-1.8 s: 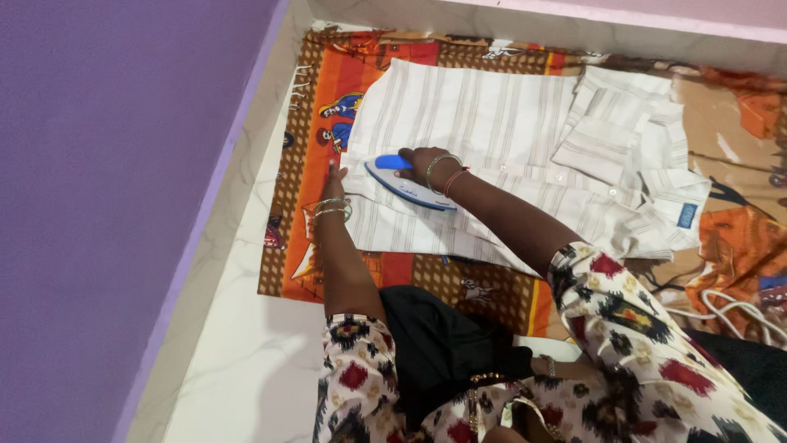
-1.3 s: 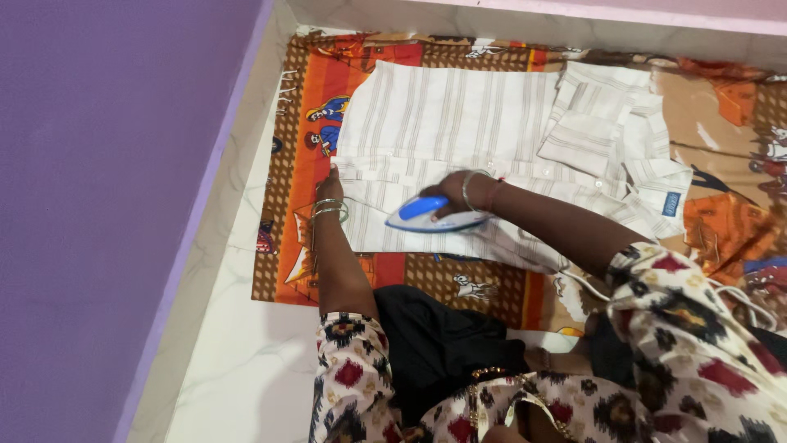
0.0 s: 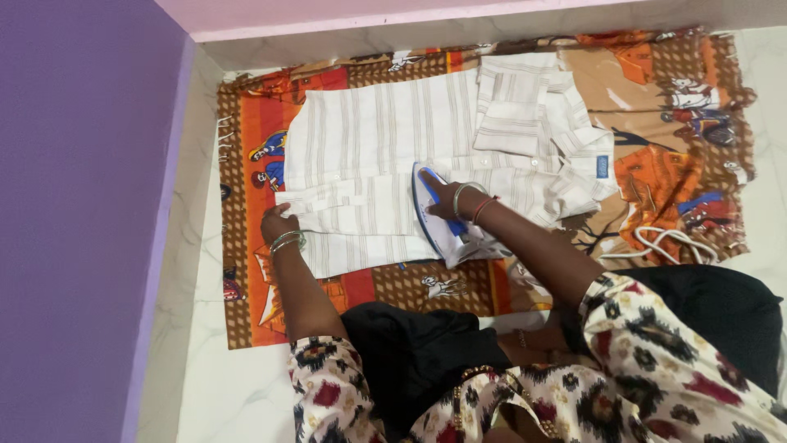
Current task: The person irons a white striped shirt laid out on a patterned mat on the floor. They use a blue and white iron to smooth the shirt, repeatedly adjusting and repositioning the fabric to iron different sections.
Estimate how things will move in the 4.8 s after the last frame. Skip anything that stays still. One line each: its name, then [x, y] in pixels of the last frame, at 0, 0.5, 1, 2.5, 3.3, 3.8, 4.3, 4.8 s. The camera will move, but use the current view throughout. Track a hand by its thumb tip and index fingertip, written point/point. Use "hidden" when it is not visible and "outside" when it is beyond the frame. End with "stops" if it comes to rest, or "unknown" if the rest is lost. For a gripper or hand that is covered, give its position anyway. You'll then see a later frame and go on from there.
blue and white iron: [440, 215] [440, 215] [442, 218] [709, 188] outside [784, 188] outside [786, 165]
white striped shirt: [437, 166] [443, 159] [443, 160] [445, 167] [492, 190] [503, 194] [477, 180] [476, 172]
left hand: [292, 215]/[287, 205] [294, 213]/[279, 206] [294, 201]/[286, 200] [393, 194]/[368, 187] [675, 362]/[672, 323] [667, 399]/[669, 387] [646, 394]/[653, 386] [572, 258]/[581, 234]
right hand: [427, 212]/[423, 168] [430, 201]/[435, 168] [430, 207]/[441, 174] [747, 178]/outside outside outside/[783, 152] outside [779, 192]/outside

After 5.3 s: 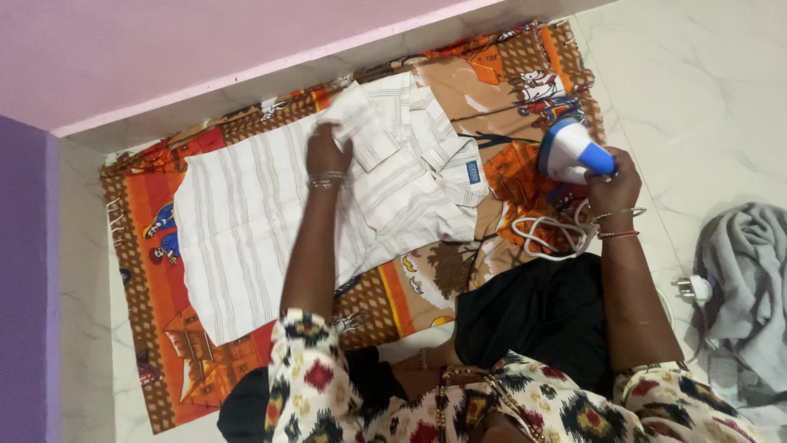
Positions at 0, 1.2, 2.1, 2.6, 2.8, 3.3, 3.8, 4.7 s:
blue and white iron: [574, 153] [407, 219] [419, 220] [419, 220] [419, 220] [421, 220] [432, 225] [431, 233]
left hand: [349, 143]/[336, 129] [392, 240]/[385, 239] [388, 237]/[380, 238] [387, 239]/[380, 240] [389, 240]/[380, 241] [390, 236]/[375, 241] [391, 236]/[375, 241] [392, 234]/[382, 230]
right hand: [590, 168]/[600, 152] [390, 201]/[384, 182] [427, 177]/[430, 173] [462, 208]/[472, 211] [490, 221]/[488, 216] [414, 222]/[413, 185] [422, 224]/[423, 193] [422, 228]/[441, 196]

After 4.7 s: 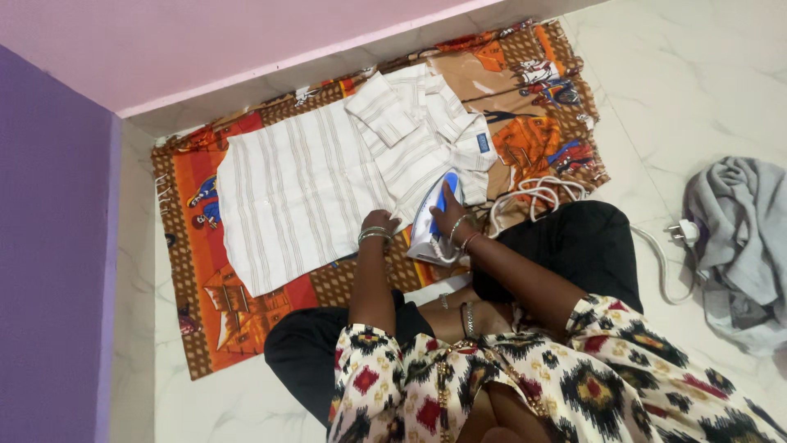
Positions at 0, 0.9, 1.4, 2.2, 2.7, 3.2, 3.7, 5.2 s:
blue and white iron: [438, 219] [439, 220] [458, 151] [660, 96] stops
white striped shirt: [352, 178] [352, 178] [352, 178] [352, 178] [352, 178] [352, 178] [352, 178] [372, 192]
left hand: [402, 220]/[392, 218] [399, 227]/[394, 220] [398, 227]/[393, 219] [387, 226]/[382, 221] [388, 226]/[382, 222] [387, 225]/[381, 220] [393, 202]/[380, 197] [386, 232]/[380, 227]
right hand: [431, 211]/[448, 181] [432, 206]/[459, 177] [465, 149]/[486, 112] [654, 120]/[676, 106] [649, 120]/[670, 110] [643, 120]/[668, 111] [539, 139]/[542, 126] [565, 310]/[543, 308]

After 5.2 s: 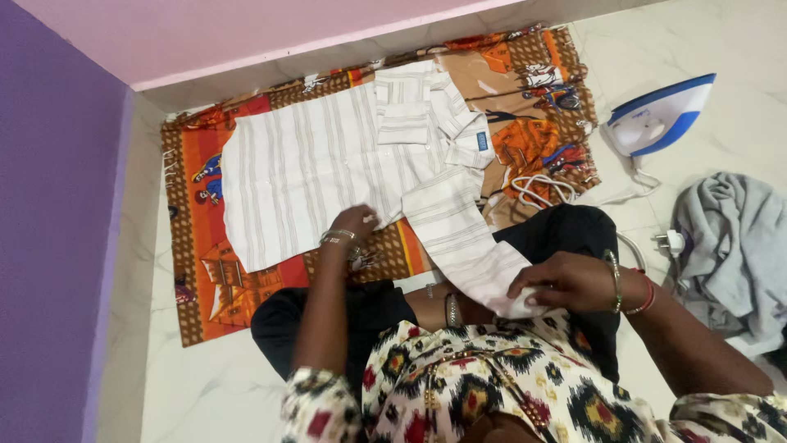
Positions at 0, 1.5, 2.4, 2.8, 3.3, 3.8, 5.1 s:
left hand: [379, 221]/[375, 217] [281, 257]/[279, 258] [251, 263]/[247, 264] [259, 264]/[243, 249] [261, 252]/[257, 252] [261, 260]/[266, 252] [219, 205]/[225, 194]
right hand: [534, 301]/[514, 298] [471, 215]/[493, 218] [482, 245]/[499, 238] [485, 295]/[470, 270] [531, 189]/[526, 188] [504, 242]/[493, 227] [477, 165]/[480, 176]

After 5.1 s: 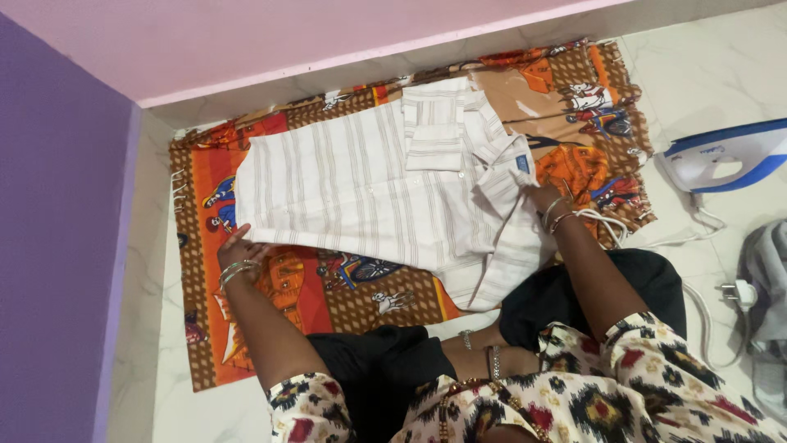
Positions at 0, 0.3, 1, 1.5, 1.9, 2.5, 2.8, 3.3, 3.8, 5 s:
white striped shirt: [393, 187] [395, 182] [388, 177] [392, 182] [400, 175] [388, 185] [389, 194] [390, 177] [429, 218] [420, 167]
left hand: [243, 240]/[248, 226] [244, 232]/[239, 220] [255, 231]/[252, 243] [246, 230]/[266, 237] [242, 224]/[261, 231] [249, 237]/[244, 243] [257, 240]/[253, 240] [198, 226]/[200, 223] [125, 258]/[131, 256] [308, 227]/[302, 233]
right hand: [522, 186]/[525, 198] [536, 171]/[549, 180] [532, 222]/[536, 213] [495, 209]/[504, 208] [613, 149]/[597, 156] [521, 177]/[541, 154] [513, 191]/[530, 190] [550, 125]/[550, 118] [694, 87]/[681, 87] [519, 193]/[524, 177]

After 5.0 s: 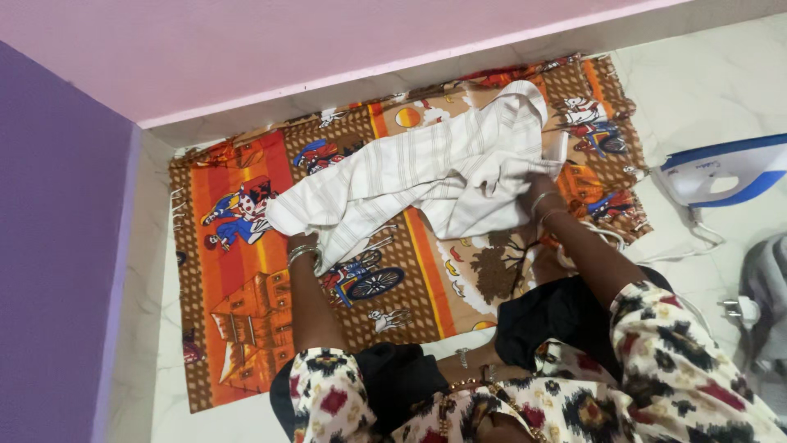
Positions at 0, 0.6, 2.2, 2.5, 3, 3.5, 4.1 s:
white striped shirt: [421, 170] [458, 170] [419, 180] [411, 180] [420, 181] [415, 187] [418, 180]
left hand: [312, 229]/[307, 236] [179, 210]/[181, 215] [330, 223]/[296, 197] [325, 236]/[304, 215] [314, 217]/[280, 201] [296, 205]/[284, 193] [235, 244]/[226, 236]
right hand: [517, 194]/[521, 178] [715, 98]/[725, 90] [499, 194]/[500, 187] [491, 277]/[498, 247] [516, 257]/[525, 252] [526, 274]/[526, 271] [587, 224]/[588, 215]

